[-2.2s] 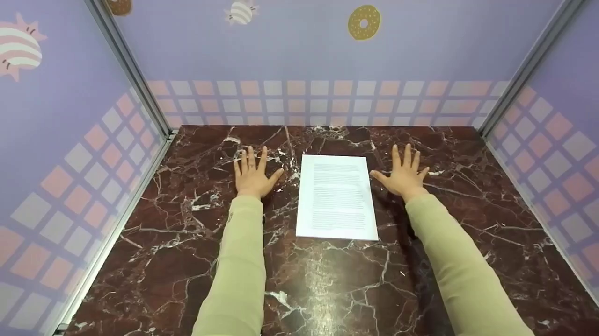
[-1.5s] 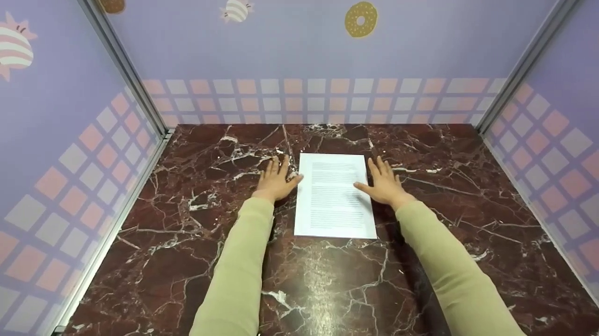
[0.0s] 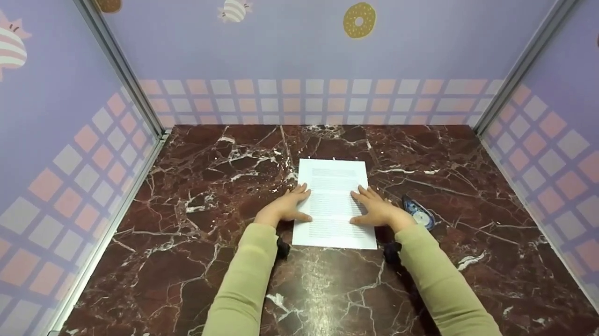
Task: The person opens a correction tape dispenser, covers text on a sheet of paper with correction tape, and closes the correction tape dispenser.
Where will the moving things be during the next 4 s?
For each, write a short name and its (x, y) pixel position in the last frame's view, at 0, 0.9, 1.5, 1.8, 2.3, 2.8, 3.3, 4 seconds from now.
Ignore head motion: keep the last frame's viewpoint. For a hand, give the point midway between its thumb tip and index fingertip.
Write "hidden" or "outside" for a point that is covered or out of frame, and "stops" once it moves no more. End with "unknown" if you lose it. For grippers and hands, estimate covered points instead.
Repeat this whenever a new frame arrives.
blue correction tape dispenser: (419, 215) (419, 215) (419, 215) (419, 215) (412, 208) (407, 203) (392, 196) (368, 194)
small dark dispenser cap: (405, 199) (405, 199) (406, 199) (406, 199) (407, 199) (399, 195) (382, 187) (356, 187)
right hand: (348, 203) (350, 204) (385, 183) (403, 193) (409, 204) (403, 204) (388, 195) (362, 194)

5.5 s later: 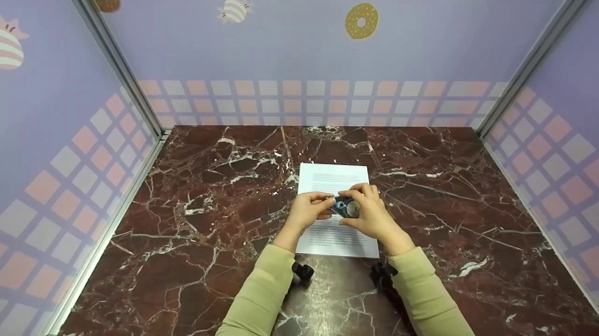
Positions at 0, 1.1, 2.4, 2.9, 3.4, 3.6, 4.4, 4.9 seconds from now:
blue correction tape dispenser: (346, 206) (350, 205) (349, 206) (361, 198) stops
small dark dispenser cap: (332, 200) (330, 199) (328, 201) (309, 192) (298, 189) (290, 189) (266, 193) (264, 197)
left hand: (331, 195) (331, 195) (327, 198) (306, 188) (295, 184) (287, 182) (266, 188) (264, 193)
right hand: (337, 204) (337, 201) (338, 202) (351, 193) stops

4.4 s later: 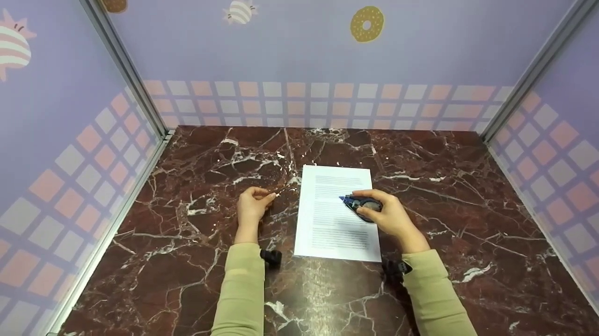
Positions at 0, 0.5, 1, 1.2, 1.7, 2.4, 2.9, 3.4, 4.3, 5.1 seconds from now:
blue correction tape dispenser: (361, 204) (361, 204) (360, 204) (360, 205) (360, 205) (355, 208) (351, 208) (338, 211) (332, 214) (332, 214)
left hand: (269, 190) (267, 195) (265, 194) (265, 194) (277, 183) (307, 217) (313, 217) stops
right hand: (351, 198) (351, 198) (351, 199) (351, 199) (350, 200) (345, 202) (341, 205) (328, 210) (324, 212) (324, 213)

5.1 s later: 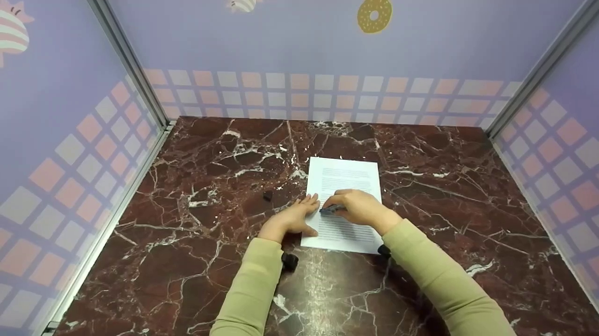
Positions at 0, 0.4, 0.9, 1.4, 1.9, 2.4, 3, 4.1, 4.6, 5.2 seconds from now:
blue correction tape dispenser: (334, 208) (334, 209) (336, 208) (337, 208) (339, 208) (339, 208) (342, 210) (348, 210) stops
right hand: (327, 207) (326, 208) (329, 208) (330, 208) (332, 209) (333, 210) (336, 210) (342, 210) stops

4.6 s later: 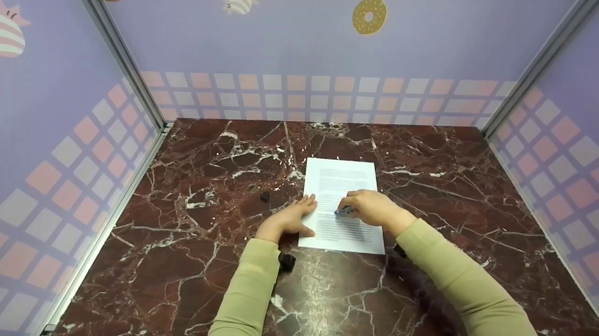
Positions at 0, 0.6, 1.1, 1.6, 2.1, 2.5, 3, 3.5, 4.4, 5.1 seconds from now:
blue correction tape dispenser: (347, 210) (349, 210) (351, 210) (353, 210) (354, 210) (356, 210) (358, 210) (360, 211) (362, 211) (365, 211)
right hand: (342, 210) (344, 210) (346, 211) (348, 211) (349, 211) (351, 211) (353, 211) (354, 211) (358, 211) (361, 211)

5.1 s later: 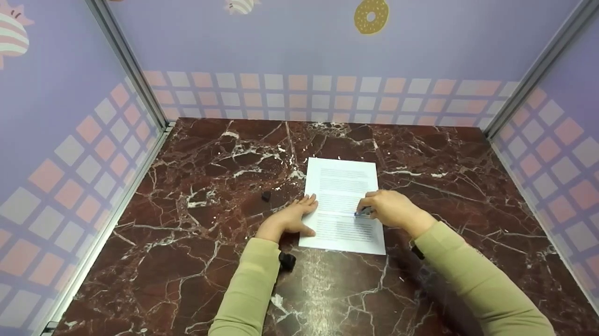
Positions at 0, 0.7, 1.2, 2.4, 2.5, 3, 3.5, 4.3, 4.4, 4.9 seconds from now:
blue correction tape dispenser: (366, 211) (369, 212) (371, 212) (376, 212) stops
right hand: (361, 212) (364, 212) (366, 212) (372, 212) (373, 211) (375, 211) stops

